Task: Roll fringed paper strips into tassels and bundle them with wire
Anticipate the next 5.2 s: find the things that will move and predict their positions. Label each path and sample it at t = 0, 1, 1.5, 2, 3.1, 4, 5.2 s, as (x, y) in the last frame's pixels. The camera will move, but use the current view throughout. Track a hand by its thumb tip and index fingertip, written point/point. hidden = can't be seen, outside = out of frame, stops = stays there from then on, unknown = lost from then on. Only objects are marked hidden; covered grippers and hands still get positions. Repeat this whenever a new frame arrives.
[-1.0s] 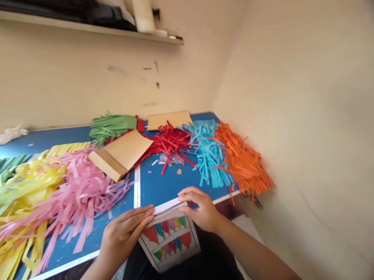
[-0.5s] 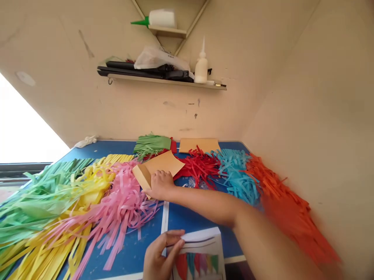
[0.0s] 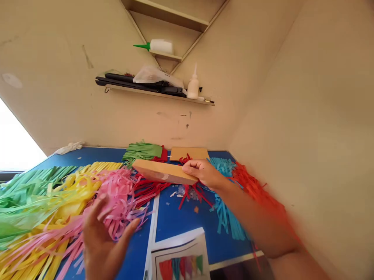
garland packet with printed label: (180, 261) (180, 261) (180, 261) (180, 261) outside outside outside
tan paper envelope: (165, 171) (173, 211) (182, 209) (185, 184) (200, 177) stops
right hand: (179, 169)/(180, 175) (179, 200)/(175, 197) (193, 219)/(190, 219) (215, 163)/(227, 140) outside/(267, 227) outside outside

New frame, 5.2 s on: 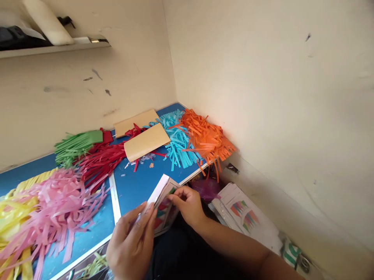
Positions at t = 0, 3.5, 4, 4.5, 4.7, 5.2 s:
garland packet with printed label: (162, 208) (228, 203) stops
orange fringed paper sheet: (209, 140) (209, 140) (209, 140) (203, 139) (204, 142) (199, 130)
right hand: (170, 194)/(175, 196) (180, 192)/(185, 193) (199, 154)/(198, 150) (207, 147)/(205, 146) (218, 137)/(216, 139) (214, 158)/(213, 150)

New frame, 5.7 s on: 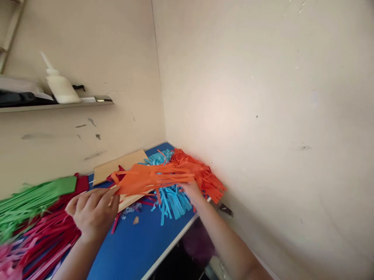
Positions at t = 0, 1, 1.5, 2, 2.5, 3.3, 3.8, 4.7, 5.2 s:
orange fringed paper sheet: (140, 179) outside (123, 264) outside outside (123, 268) (125, 263) (121, 258) (122, 256)
left hand: (120, 190)/(118, 189) outside outside/(116, 266) unknown
right hand: (178, 177)/(178, 175) (127, 233)/(117, 234) (132, 269)/(115, 276) outside (135, 274)/(135, 276) (136, 248)/(139, 250) (138, 238)/(141, 237) (141, 250)/(135, 250) (137, 244)/(139, 247)

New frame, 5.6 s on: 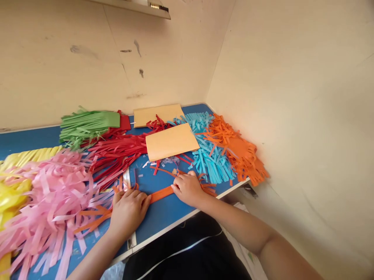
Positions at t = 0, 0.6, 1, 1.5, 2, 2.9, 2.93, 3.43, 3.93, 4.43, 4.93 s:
orange fringed paper sheet: (162, 194) (161, 192) (156, 197) (160, 201) (162, 198) (161, 203) (161, 203) (162, 200) (163, 202) (148, 252) outside
left hand: (150, 196)/(145, 203) (151, 198)/(155, 197) (152, 199)/(154, 200) (145, 214)/(144, 211) (146, 205)/(144, 209) (145, 212)/(151, 208) (145, 212)/(150, 210) (149, 205)/(150, 205) (157, 206)/(159, 206) (140, 253)/(145, 251) (136, 274)/(144, 264)
right hand: (173, 184)/(176, 187) (170, 191)/(171, 192) (162, 197)/(165, 196) (175, 195)/(178, 194) (176, 190)/(180, 191) (169, 195)/(171, 198) (171, 195)/(172, 197) (173, 192)/(173, 193) (167, 200)/(171, 203) (143, 262)/(152, 257) outside/(145, 260)

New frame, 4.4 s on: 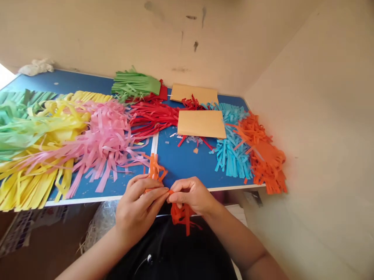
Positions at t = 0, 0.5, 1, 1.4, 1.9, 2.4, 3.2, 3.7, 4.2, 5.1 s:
orange fringed paper sheet: (171, 194) (160, 218) (137, 206) (140, 205) (155, 202) (165, 204) (168, 205) (175, 198) (173, 217) (179, 227)
thin white ribbon: (164, 215) (164, 215) (164, 215) (164, 215) (164, 215) (164, 215) (164, 215) (164, 215) (198, 211) (232, 208)
left hand: (164, 192)/(168, 192) (159, 204)/(168, 200) (127, 182)/(127, 183) (151, 193)/(156, 192) (168, 197)/(171, 198) (179, 208)/(179, 203) (183, 211)/(183, 206) (185, 205)/(190, 206) (184, 209)/(177, 203) (194, 210)/(186, 206)
right hand: (167, 198)/(171, 200) (158, 203)/(167, 198) (168, 144)/(165, 145) (156, 195)/(157, 194) (172, 198)/(172, 199) (179, 205)/(179, 202) (182, 205)/(184, 205) (193, 204)/(193, 206) (213, 216)/(214, 214) (178, 208)/(175, 193)

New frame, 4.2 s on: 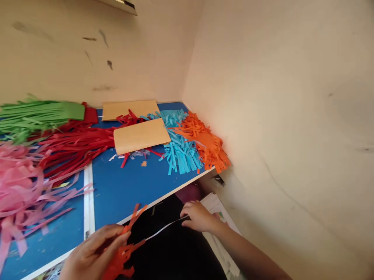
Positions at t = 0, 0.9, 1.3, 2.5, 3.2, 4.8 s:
orange fringed paper sheet: (120, 255) (127, 262) (133, 258) hidden (134, 265) hidden
thin white ribbon: (167, 226) (186, 207) (171, 220) (193, 225) (143, 246) (185, 159)
left hand: (130, 238)/(127, 235) (142, 232)/(138, 232) (147, 232)/(142, 231) unknown
right hand: (182, 223)/(181, 221) (143, 238)/(137, 222) (173, 225)/(173, 206) (198, 194)/(191, 192) (148, 232)/(144, 207) (172, 135)/(169, 135)

